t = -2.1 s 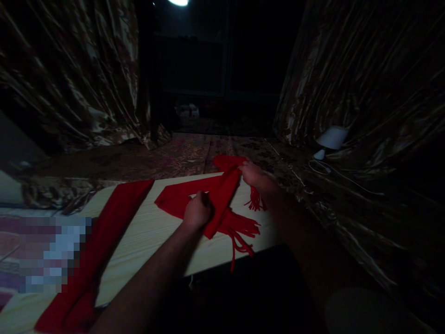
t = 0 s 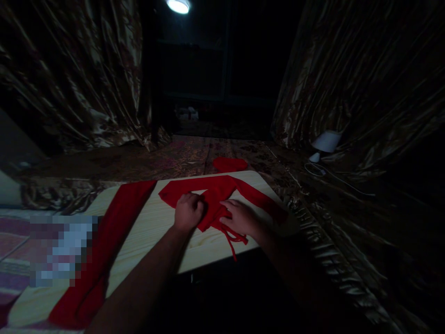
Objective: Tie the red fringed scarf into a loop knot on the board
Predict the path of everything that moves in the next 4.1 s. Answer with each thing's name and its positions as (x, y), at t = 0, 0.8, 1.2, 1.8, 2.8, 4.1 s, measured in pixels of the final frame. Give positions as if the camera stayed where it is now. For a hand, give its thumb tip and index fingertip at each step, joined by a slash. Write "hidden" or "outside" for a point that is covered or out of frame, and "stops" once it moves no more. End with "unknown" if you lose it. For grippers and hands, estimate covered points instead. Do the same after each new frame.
red fringed scarf: (216, 196) (204, 201) (209, 204) (210, 204) stops
left hand: (201, 201)/(203, 199) (200, 215)/(196, 202) (197, 215)/(193, 204) (182, 213)/(186, 210) (190, 214)/(188, 218) (189, 219)/(194, 216)
right hand: (222, 218)/(220, 204) (211, 200)/(213, 189) (225, 196)/(225, 190) (236, 197)/(234, 198) (236, 198)/(233, 198) (230, 197)/(228, 189)

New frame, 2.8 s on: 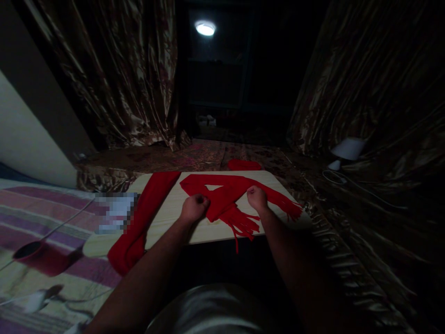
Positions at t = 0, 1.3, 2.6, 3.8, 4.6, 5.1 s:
left hand: (208, 200)/(206, 204) (208, 204)/(211, 203) (206, 207)/(213, 201) (206, 205)/(213, 202) (204, 205)/(213, 202) (196, 194)/(196, 192)
right hand: (249, 193)/(247, 192) (243, 191)/(242, 184) unknown

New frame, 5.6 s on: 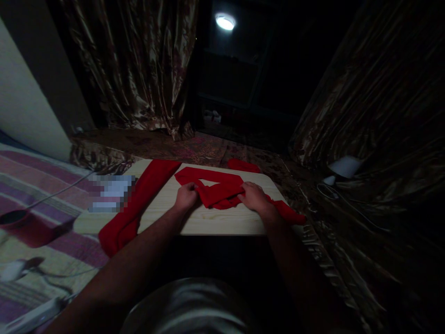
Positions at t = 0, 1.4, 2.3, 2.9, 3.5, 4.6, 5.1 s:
red fringed scarf: (224, 190) (220, 181) (225, 179) (227, 180) stops
left hand: (196, 193)/(199, 192) (196, 187)/(195, 189) (196, 187)/(198, 189) (207, 194)/(202, 185) (197, 189)/(195, 182) stops
right hand: (239, 196)/(240, 187) (237, 183)/(237, 175) (218, 198)/(222, 200) (228, 191)/(232, 186) (235, 191)/(245, 186) (235, 191)/(243, 187) (235, 191)/(240, 187)

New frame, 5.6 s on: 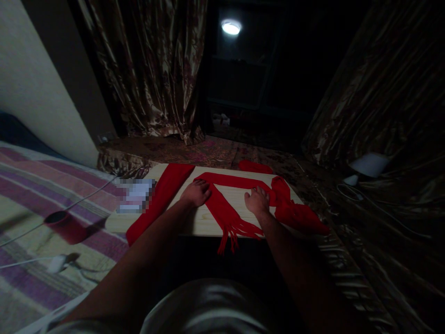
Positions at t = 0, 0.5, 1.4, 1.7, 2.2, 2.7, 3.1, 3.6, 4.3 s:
red fringed scarf: (243, 183) (242, 182) (241, 182) (231, 170) (235, 165) (235, 157) (237, 164) (243, 168) (243, 183)
right hand: (248, 193)/(252, 190) (248, 193)/(252, 189) (231, 191)/(223, 184) (236, 181)/(231, 173) (239, 171)/(235, 168) (240, 165)/(234, 160) (244, 169)/(238, 166) (253, 178)/(250, 174) (247, 189)/(249, 189)

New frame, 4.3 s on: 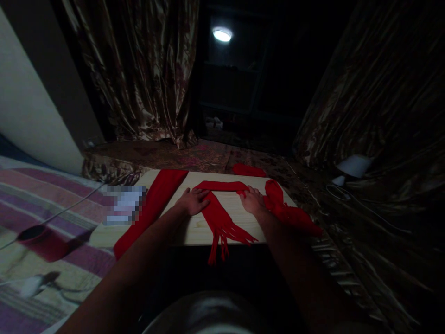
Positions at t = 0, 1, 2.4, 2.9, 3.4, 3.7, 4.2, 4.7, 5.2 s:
red fringed scarf: (238, 187) (238, 185) (245, 161) (244, 183) (237, 180) (240, 182) (241, 181) (237, 180) (236, 180)
right hand: (241, 194)/(244, 193) (242, 192)/(245, 193) (258, 164)/(256, 163) (256, 183)/(255, 178) (248, 196)/(246, 193) (251, 197)/(251, 194) (222, 198)/(221, 190) unknown

